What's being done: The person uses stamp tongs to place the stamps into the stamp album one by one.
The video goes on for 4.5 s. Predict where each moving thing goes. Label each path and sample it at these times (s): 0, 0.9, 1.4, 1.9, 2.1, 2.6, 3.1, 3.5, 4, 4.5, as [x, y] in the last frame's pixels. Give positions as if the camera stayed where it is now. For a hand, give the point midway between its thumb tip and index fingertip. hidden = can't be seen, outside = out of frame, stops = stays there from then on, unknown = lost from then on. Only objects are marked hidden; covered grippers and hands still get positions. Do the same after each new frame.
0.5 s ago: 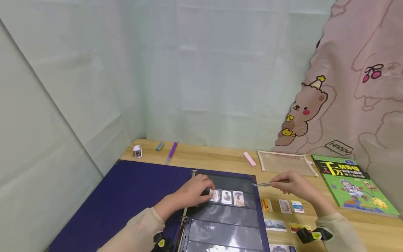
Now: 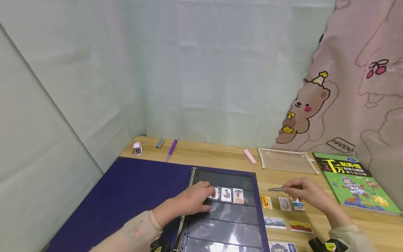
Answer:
metal stamp tongs: [281, 189] [293, 198] [288, 200] [285, 196] [282, 195] [281, 196] [279, 195] [282, 195] [280, 188] [272, 187]
orange and yellow stamp: [266, 202] [266, 202] [266, 202] [266, 202] [266, 202] [266, 202] [266, 202] [267, 198] [263, 190] [261, 202]
right hand: [277, 191] [286, 200] [284, 200] [283, 196] [281, 196] [279, 196] [278, 196] [281, 194] [279, 189] [269, 190]

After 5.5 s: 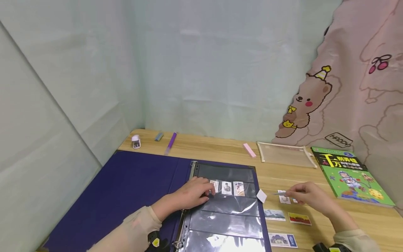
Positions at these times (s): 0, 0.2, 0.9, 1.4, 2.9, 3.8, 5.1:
metal stamp tongs: [285, 193] [284, 193] [281, 200] [283, 197] [258, 184] [252, 188] [248, 181]
orange and yellow stamp: [261, 196] [261, 196] [261, 196] [263, 193] [239, 183] [231, 187] [230, 185]
right hand: [281, 195] [280, 196] [279, 202] [280, 198] [254, 186] [249, 189] [244, 183]

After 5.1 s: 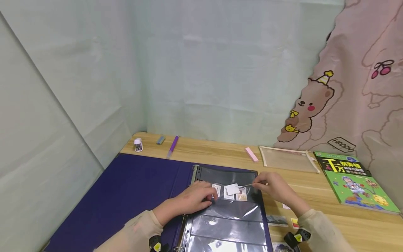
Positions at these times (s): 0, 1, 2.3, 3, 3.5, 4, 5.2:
metal stamp tongs: [251, 185] [254, 195] [254, 195] [248, 193] [244, 196] [237, 198] [242, 195]
orange and yellow stamp: [232, 189] [234, 199] [235, 200] [231, 200] [224, 202] [219, 204] [216, 205]
right hand: [247, 187] [251, 197] [251, 195] [245, 195] [239, 197] [234, 198] [239, 196]

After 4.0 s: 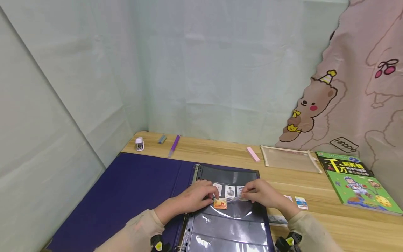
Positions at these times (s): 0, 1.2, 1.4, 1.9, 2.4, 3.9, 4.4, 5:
metal stamp tongs: [239, 197] [243, 194] [247, 193] [265, 190] [290, 193] [311, 201] [309, 202] [308, 202]
right hand: [235, 198] [240, 196] [245, 194] [265, 192] [288, 195] [307, 201] stops

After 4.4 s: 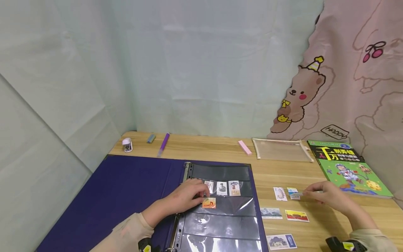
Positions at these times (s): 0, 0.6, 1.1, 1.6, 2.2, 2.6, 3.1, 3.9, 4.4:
metal stamp tongs: [301, 194] [300, 193] [301, 192] [296, 187] [273, 183] [257, 185] [244, 188] [241, 192] [242, 194]
white stamp with oval figure: [280, 194] [278, 193] [278, 190] [272, 186] [251, 185] [236, 188] [224, 193] [222, 195] [222, 198]
right hand: [297, 194] [297, 195] [299, 192] [293, 188] [271, 185] [254, 187] [239, 190] [237, 194] [238, 195]

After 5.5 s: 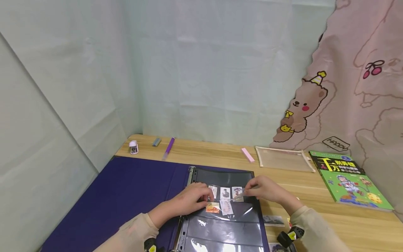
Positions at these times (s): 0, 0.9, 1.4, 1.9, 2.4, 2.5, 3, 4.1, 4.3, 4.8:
metal stamp tongs: [242, 193] [243, 199] [246, 196] [255, 191] [277, 190] [283, 190] [303, 196] [320, 201] [320, 203] [317, 200]
right hand: [238, 196] [240, 198] [244, 196] [255, 192] [276, 191] [281, 192] [302, 198] [317, 202] [317, 203] [314, 201]

